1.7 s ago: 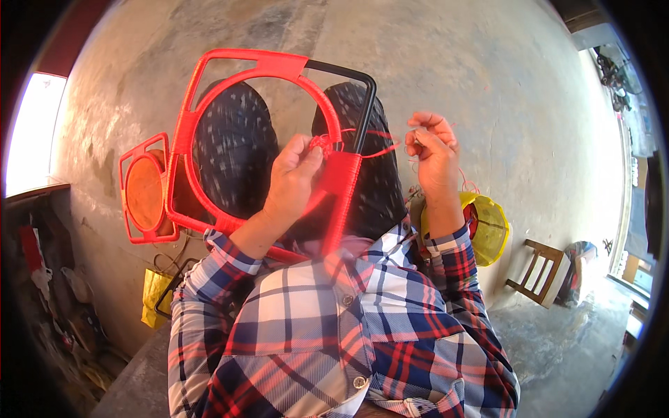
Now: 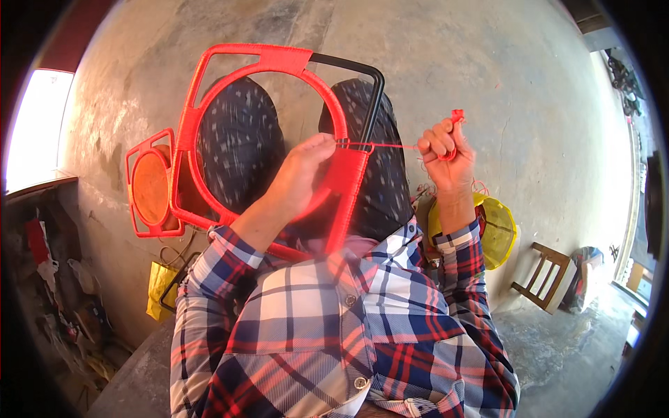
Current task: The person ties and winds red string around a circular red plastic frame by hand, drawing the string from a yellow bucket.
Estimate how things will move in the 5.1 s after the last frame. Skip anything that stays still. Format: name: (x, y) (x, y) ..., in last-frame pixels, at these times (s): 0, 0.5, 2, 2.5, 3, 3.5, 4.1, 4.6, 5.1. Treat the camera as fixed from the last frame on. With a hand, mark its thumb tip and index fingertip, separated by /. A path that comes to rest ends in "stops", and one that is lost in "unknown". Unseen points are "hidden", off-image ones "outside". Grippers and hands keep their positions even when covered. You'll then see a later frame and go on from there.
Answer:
red and black square frame with inner ring: (269, 150) (270, 150) (270, 148) (275, 149) (254, 149) (268, 150) (265, 153) stops
bundle of red string: (456, 121) (453, 177) (440, 141) (417, 135) (456, 167) (322, 148) (422, 171) (392, 158) (435, 167)
left hand: (331, 150)/(342, 146) (330, 146)/(340, 146) (334, 144)/(342, 140) (346, 153)/(348, 147) (309, 146)/(327, 145) (321, 151)/(328, 151) (309, 138)/(321, 134) (324, 155)/(347, 145) (322, 149)/(341, 141)
right hand: (460, 124)/(448, 129) (464, 159)/(460, 161) (428, 140)/(425, 137) (403, 150)/(401, 141) (452, 170)/(445, 159) (369, 150)/(376, 127) (427, 180)/(427, 174) (386, 167)/(392, 178) (423, 172)/(427, 182)

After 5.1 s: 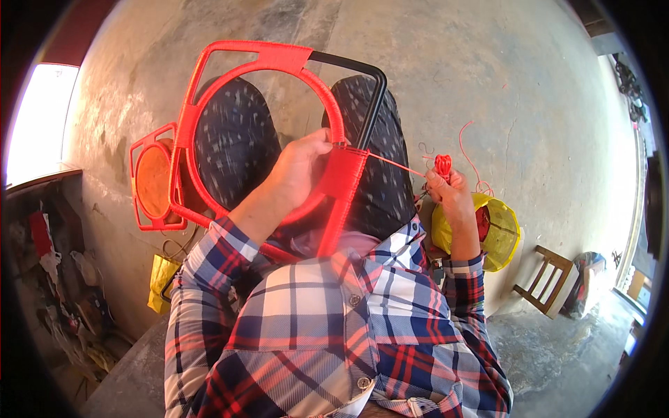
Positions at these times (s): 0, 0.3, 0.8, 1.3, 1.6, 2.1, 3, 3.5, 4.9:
bundle of red string: (442, 167) (431, 171) (342, 135) (388, 154) (487, 157) (413, 143) (384, 165) (341, 140) (411, 183)
left hand: (327, 145)/(347, 138) (332, 150)/(351, 138) (327, 140)/(329, 129) (334, 151)/(347, 137) (335, 145)/(347, 134) (342, 159)/(339, 154) (345, 167)/(360, 151) (327, 142)/(332, 147) (333, 153)/(348, 148)
right hand: (430, 172)/(433, 182) (418, 175)/(417, 183) (368, 126)/(373, 115) (381, 161)/(386, 159) (487, 172)/(481, 153) (406, 154)/(409, 146) (365, 167)/(377, 141) (346, 154)/(350, 141) (399, 188)/(400, 193)

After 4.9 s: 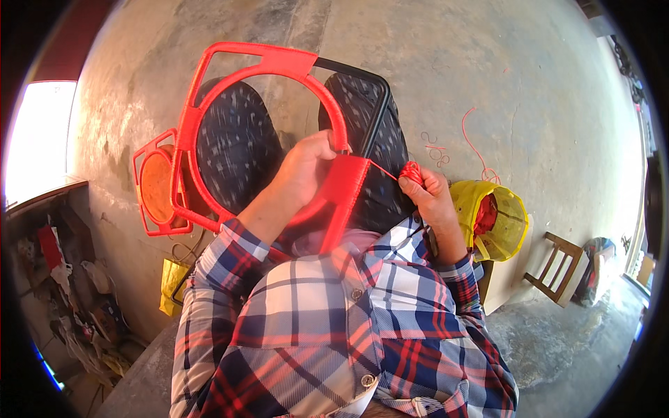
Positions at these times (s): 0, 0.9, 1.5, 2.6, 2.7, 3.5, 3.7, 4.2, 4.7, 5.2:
bundle of red string: (412, 175) (327, 135) (473, 152) (372, 132) (372, 132) (391, 133) (389, 141) (512, 156) (364, 133) (332, 138)
left hand: (330, 149)/(345, 142) (334, 148)/(340, 135) (331, 141)/(342, 127) (323, 135)/(326, 127) (326, 132)/(329, 125) (335, 144)/(339, 137) (341, 152)/(344, 136) (329, 149)/(336, 141) (345, 153)/(349, 144) (321, 133)/(323, 130)
right hand: (399, 180)/(401, 185) (369, 154)/(375, 145) (476, 159)/(469, 150) (359, 140)/(358, 139) (361, 141)/(360, 142) (381, 143)/(380, 140) (378, 153)/(374, 134) (513, 155)/(508, 145) (366, 156)/(373, 142) (344, 147)/(335, 126)

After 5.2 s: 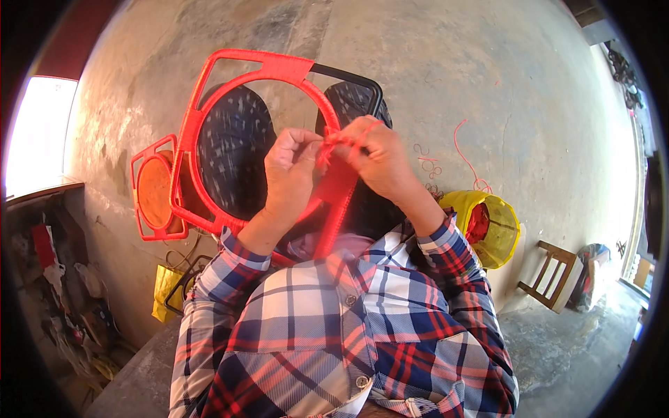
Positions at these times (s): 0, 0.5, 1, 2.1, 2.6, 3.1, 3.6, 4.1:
bundle of red string: (328, 148) (449, 161) (380, 163) (415, 167) (340, 143) (339, 142) (348, 140) (435, 131)
left hand: (318, 143)/(319, 140) (307, 124)/(328, 124) (323, 150)/(334, 146) (327, 156)/(338, 146) (324, 147)/(325, 138) (333, 158)/(341, 142) (332, 159)/(344, 139) (326, 141)/(341, 136)
right hand: (339, 157)/(331, 137) (432, 164)/(429, 165) (375, 172)/(372, 166) (406, 173)/(399, 172) (362, 142)/(366, 125) (365, 165)/(364, 158) (374, 159)/(371, 156) (454, 142)/(439, 125)

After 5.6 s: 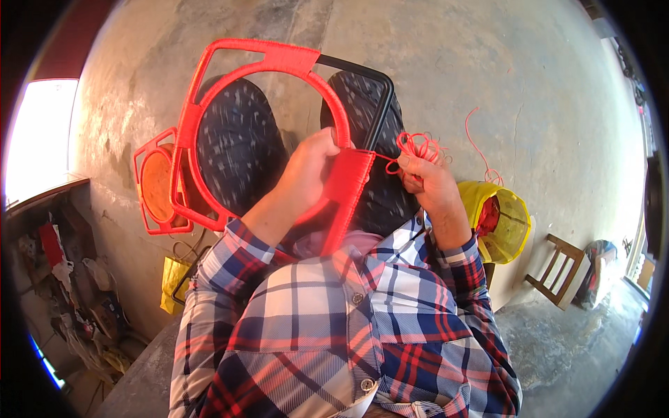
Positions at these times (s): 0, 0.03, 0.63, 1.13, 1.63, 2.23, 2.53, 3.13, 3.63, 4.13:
bundle of red string: (417, 149) (417, 151) (543, 187) (383, 150) (325, 132) (468, 147) (412, 139) (422, 146) (420, 153) (414, 101)
left hand: (337, 146)/(348, 142) (337, 146)/(348, 142) (325, 139)/(342, 134) (356, 161)/(365, 144) (317, 134)/(320, 127) (317, 117)/(332, 109) (321, 130)/(352, 131) (335, 142)/(348, 139) (334, 147)/(345, 139) (328, 135)/(341, 120)
right hand: (403, 157)/(414, 162) (403, 159)/(413, 164) (542, 170)/(541, 170) (371, 164)/(375, 137) (360, 134)/(378, 88) (462, 155)/(459, 155) (408, 159)/(398, 151) (410, 159)/(411, 170) (408, 162)/(409, 177) (425, 117)/(422, 107)

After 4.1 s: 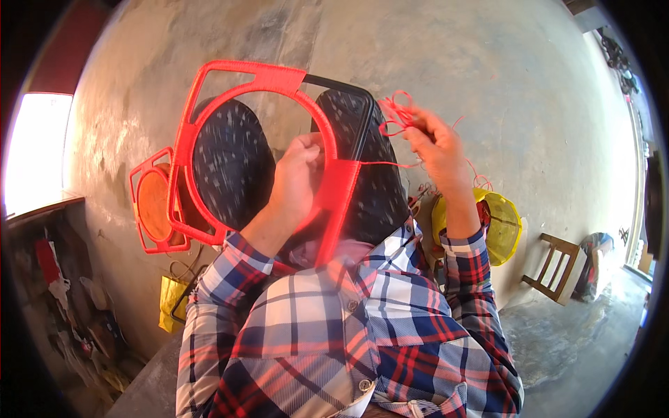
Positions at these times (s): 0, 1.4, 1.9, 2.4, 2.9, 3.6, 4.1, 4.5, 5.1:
red and black square frame with inner ring: (260, 164) (254, 166) (247, 169) (258, 163) (254, 160) (244, 164) (252, 162) (252, 162) (246, 164)
bundle of red string: (398, 115) (499, 265) (485, 194) (351, 119) (373, 129) (437, 166) (342, 128) (367, 142) (541, 209)
left hand: (318, 152)/(330, 137) (338, 141)/(345, 154) (327, 143)/(331, 143) (340, 161)/(343, 159) (339, 154)/(341, 154) (325, 143)/(329, 137) (310, 139)/(326, 114) (327, 138)/(346, 133) (332, 138)/(335, 143)
right hand: (410, 129)/(407, 120) (511, 264)/(505, 250) (483, 189)/(486, 175) (365, 121)/(361, 90) (395, 137)/(391, 130) (437, 155)/(432, 153) (383, 113)/(383, 106) (381, 149)/(386, 143) (554, 210)/(544, 200)

